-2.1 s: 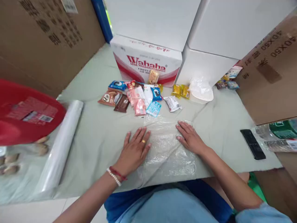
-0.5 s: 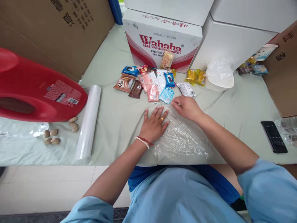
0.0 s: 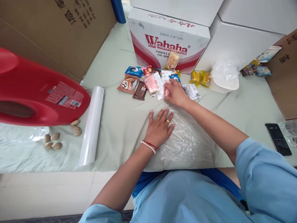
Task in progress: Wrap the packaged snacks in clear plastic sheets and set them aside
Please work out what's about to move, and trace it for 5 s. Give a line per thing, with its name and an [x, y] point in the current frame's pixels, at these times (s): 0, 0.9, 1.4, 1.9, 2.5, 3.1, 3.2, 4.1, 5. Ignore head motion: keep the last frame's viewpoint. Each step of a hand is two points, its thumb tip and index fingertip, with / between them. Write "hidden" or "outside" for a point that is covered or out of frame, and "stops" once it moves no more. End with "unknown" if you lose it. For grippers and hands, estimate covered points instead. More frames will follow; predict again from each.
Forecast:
clear plastic sheet: [183, 138] [183, 139] [183, 133] [185, 125] [187, 126] [185, 134] stops
pink snack packets: [155, 85] [148, 82] [155, 79] [187, 125] [186, 127] [190, 131] [194, 132] [185, 127] [188, 127]
left hand: [174, 125]/[174, 113] [173, 125]/[173, 115] [175, 124]/[173, 114] [179, 136]/[174, 114] [178, 136]/[169, 113] [177, 138]/[170, 113] [176, 140]/[170, 114] [174, 143]/[170, 114] [176, 144]/[172, 115]
right hand: [164, 96]/[164, 86] [145, 87]/[150, 75] [154, 83]/[156, 71] [187, 132]/[181, 116] [186, 132]/[185, 119] [193, 136]/[187, 125] [197, 137]/[192, 127] [185, 136]/[183, 118] [189, 130]/[184, 121]

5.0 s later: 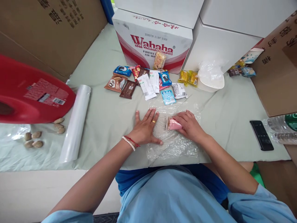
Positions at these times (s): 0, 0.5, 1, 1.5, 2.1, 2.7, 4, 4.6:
clear plastic sheet: [173, 131] [176, 131] [175, 132] [178, 124] [176, 119] [175, 120] [170, 125] [175, 126]
left hand: [163, 142]/[160, 113] [163, 142]/[159, 112] [156, 149]/[162, 137] [153, 133]/[153, 134] [181, 135]/[187, 130] [176, 126]/[177, 123] [144, 116]/[146, 117] [159, 125]/[156, 126]
right hand: [176, 127]/[171, 119] [174, 129]/[171, 118] [193, 161]/[191, 143] [204, 131]/[201, 133] [190, 105]/[187, 101] [181, 110]/[180, 110] [184, 132]/[181, 137] [180, 138]/[172, 131]

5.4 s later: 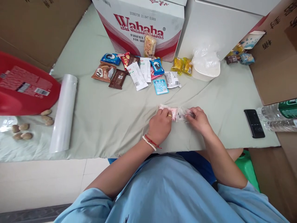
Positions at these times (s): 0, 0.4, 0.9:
clear plastic sheet: [175, 114] [164, 109] [165, 112]
pink snack packets: [172, 113] [163, 109] [165, 111]
left hand: [170, 116]/[170, 116] [169, 120]/[170, 117] [167, 114]/[162, 110]
right hand: [186, 115]/[187, 115] [170, 109]/[171, 110] [170, 109]/[171, 112]

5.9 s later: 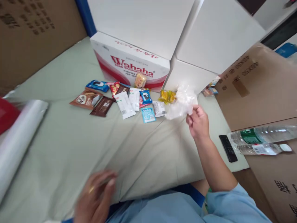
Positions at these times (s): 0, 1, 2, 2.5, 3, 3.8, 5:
clear plastic sheet: [179, 108] [151, 155] [174, 148] [172, 150] [171, 154] [160, 155] [163, 154]
dark brown snack bar: [102, 107] [102, 107] [102, 107] [132, 115] [138, 118] stops
dark brown snack bar: [123, 89] [123, 89] [123, 89] [142, 96] [150, 102] stops
light brown Q snack packet: [85, 100] [85, 100] [92, 99] [111, 101] [129, 104] stops
blue cookie packet: [98, 86] [98, 86] [98, 86] [120, 88] [123, 90] stops
red snack packet: [114, 88] [114, 88] [114, 88] [132, 89] [137, 91] stops
long white snack packet: [124, 105] [124, 105] [124, 105] [143, 112] [153, 120] stops
light blue snack packet: [148, 115] [148, 115] [148, 115] [154, 117] hidden hidden hidden
blue cookie packet: [146, 97] [146, 97] [146, 97] [153, 98] hidden hidden hidden
left hand: [119, 173]/[123, 167] [153, 159]/[150, 156] [80, 87]/[77, 84] [129, 92]/[130, 90] [141, 136]/[141, 137] [156, 159]/[155, 162] [161, 165]/[158, 166]
right hand: [189, 106]/[189, 108] [152, 158]/[153, 156] [182, 149]/[181, 147] [180, 150]/[178, 149] [179, 150]/[179, 149] [165, 159]/[165, 156] [163, 164]/[164, 160]

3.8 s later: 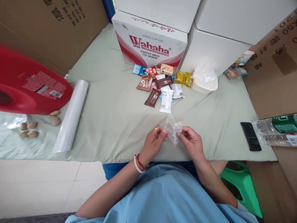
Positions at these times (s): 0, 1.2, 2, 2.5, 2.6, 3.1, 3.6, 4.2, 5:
clear plastic sheet: [173, 129] [175, 128] [174, 130] [178, 131] [179, 131] [176, 130] [173, 131] [181, 146] [171, 133]
left hand: [168, 130]/[168, 134] [173, 135]/[170, 137] [163, 128]/[159, 132] [170, 131]/[168, 132] [172, 132]/[171, 132] [163, 125]/[158, 129] [153, 121]/[148, 128] [160, 141]/[154, 146] [162, 155]/[170, 157]
right hand: [177, 133]/[177, 130] [175, 136]/[176, 135] [182, 133]/[179, 133] [179, 135]/[180, 134] [180, 134]/[181, 134] [190, 131]/[190, 132] [206, 132]/[203, 129] [201, 131]/[200, 131] [176, 113]/[171, 108]

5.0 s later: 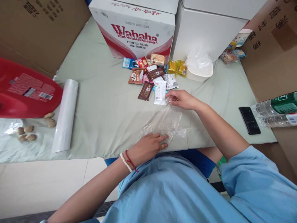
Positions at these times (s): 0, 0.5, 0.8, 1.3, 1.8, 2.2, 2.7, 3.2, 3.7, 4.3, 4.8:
clear plastic sheet: [166, 124] [167, 117] [169, 125] [174, 122] [167, 126] [172, 125] [170, 125] [167, 128] [170, 128] [167, 126] [170, 127]
beige snack in clear wrapper: [157, 59] [157, 59] [157, 59] [157, 59] [157, 59] [157, 59] [155, 62] [168, 113] [166, 125] stops
dark brown snack bar: [156, 73] [156, 73] [156, 73] [156, 73] [156, 73] [156, 73] [156, 73] [156, 73] [156, 73] [165, 70] [159, 75]
left hand: [160, 146]/[168, 147] [156, 139]/[169, 129] [155, 134]/[158, 123] [158, 139]/[160, 133] [153, 122]/[151, 111] stops
right hand: [170, 104]/[164, 99] [182, 95]/[178, 88] [190, 147]/[182, 141] [161, 135]/[157, 124] [179, 133]/[176, 124] [191, 101]/[189, 101] [156, 66]/[159, 58] [170, 121]/[166, 108] [161, 96]/[159, 89] [163, 73]/[166, 64] [167, 96]/[170, 97]

